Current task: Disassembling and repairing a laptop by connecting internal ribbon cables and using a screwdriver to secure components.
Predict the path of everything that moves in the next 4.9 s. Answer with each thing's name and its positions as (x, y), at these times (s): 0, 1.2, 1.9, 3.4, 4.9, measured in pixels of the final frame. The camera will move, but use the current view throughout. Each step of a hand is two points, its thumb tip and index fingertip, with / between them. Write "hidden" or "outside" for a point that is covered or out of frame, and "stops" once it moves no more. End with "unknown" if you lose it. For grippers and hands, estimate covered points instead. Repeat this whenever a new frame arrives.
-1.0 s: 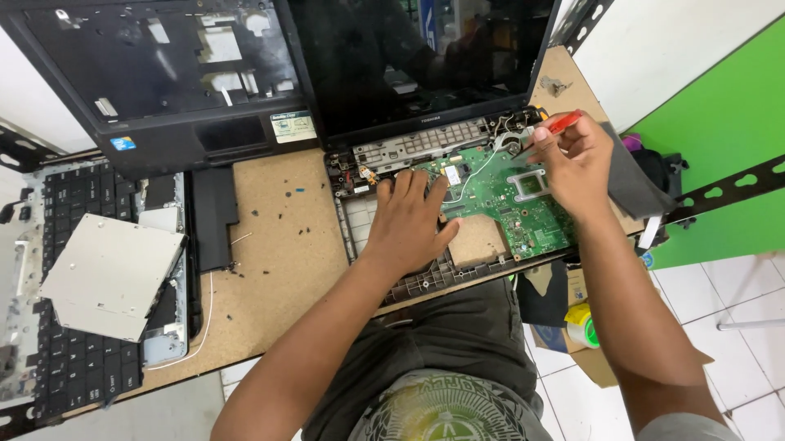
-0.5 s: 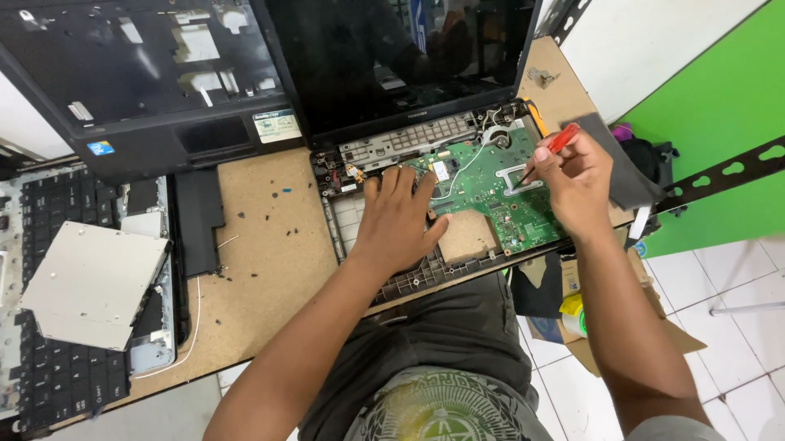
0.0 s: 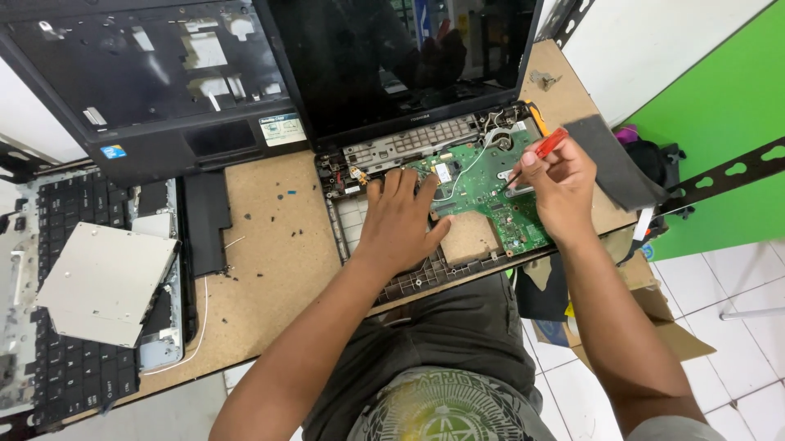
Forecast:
red-handled screwdriver: (540, 154) (484, 180) (491, 180) (487, 189) (518, 182)
black laptop palmrest cover: (166, 82) (166, 82) (166, 82) (166, 82) outside
left hand: (452, 217)/(432, 181) (443, 209)/(435, 204) (419, 204)/(417, 204) (392, 233)/(390, 230) outside
right hand: (527, 152)/(529, 149) (476, 176)/(480, 172) (482, 176)/(487, 172) (474, 182)/(478, 182) (503, 183)/(500, 182)

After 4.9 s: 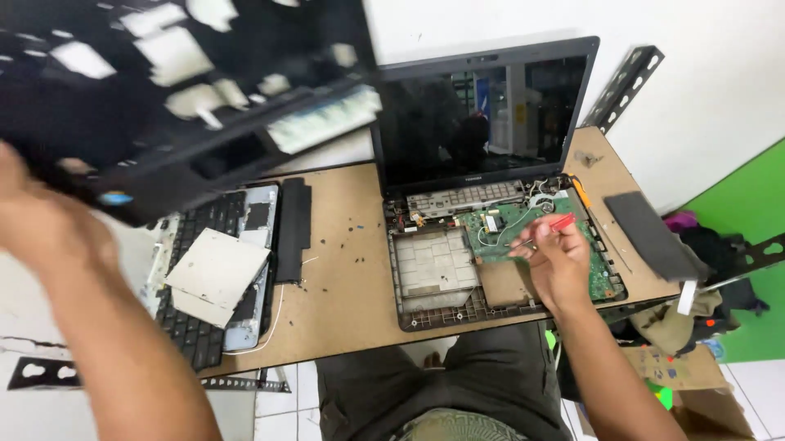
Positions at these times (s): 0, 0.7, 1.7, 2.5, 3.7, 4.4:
red-handled screwdriver: (549, 229) (662, 187) (599, 223) (600, 228) (608, 219) (530, 203)
black laptop palmrest cover: (184, 88) (508, 222) (496, 247) stops
left hand: (5, 144)/(14, 131) (398, 211)/(391, 229) (395, 224)/(387, 243) (393, 224)/(386, 238) (391, 225)/(387, 248) (312, 210)/(308, 241)
right hand: (536, 229)/(534, 228) (631, 185)/(628, 181) (593, 228)/(597, 218) (593, 230)/(597, 221) (586, 226)/(604, 214) (516, 204)/(508, 202)

